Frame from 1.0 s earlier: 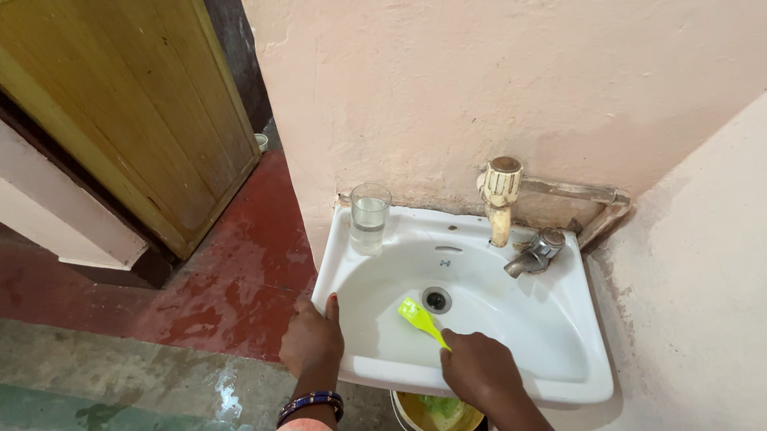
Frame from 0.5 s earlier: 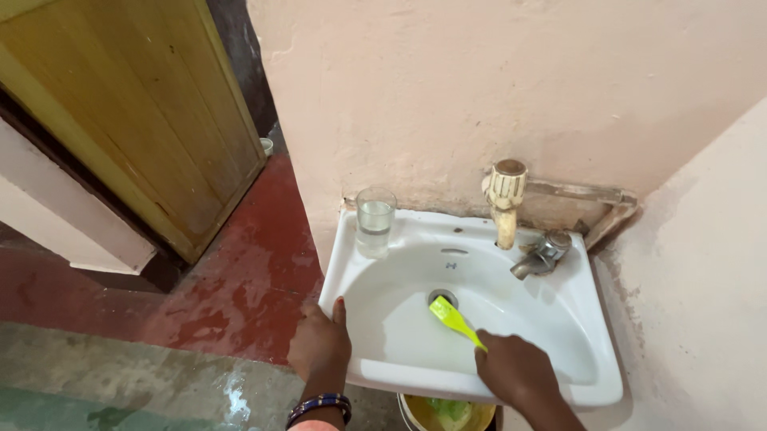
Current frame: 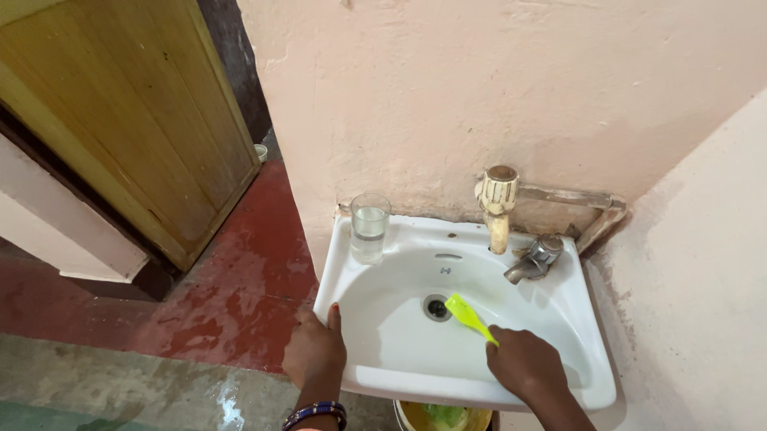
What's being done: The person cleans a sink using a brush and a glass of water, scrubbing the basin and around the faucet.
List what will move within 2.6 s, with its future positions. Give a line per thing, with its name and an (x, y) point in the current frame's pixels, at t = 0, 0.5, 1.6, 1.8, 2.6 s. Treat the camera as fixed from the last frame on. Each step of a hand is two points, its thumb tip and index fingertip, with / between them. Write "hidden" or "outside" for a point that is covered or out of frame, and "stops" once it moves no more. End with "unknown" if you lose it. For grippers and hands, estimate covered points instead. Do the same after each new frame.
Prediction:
neon yellow-green scrub brush: (467, 316) (454, 324) (436, 314) (432, 297) (455, 314)
right hand: (490, 347)/(492, 336) (483, 354)/(481, 340) (460, 346)/(461, 339) (452, 327)/(458, 325) (481, 334)/(477, 324)

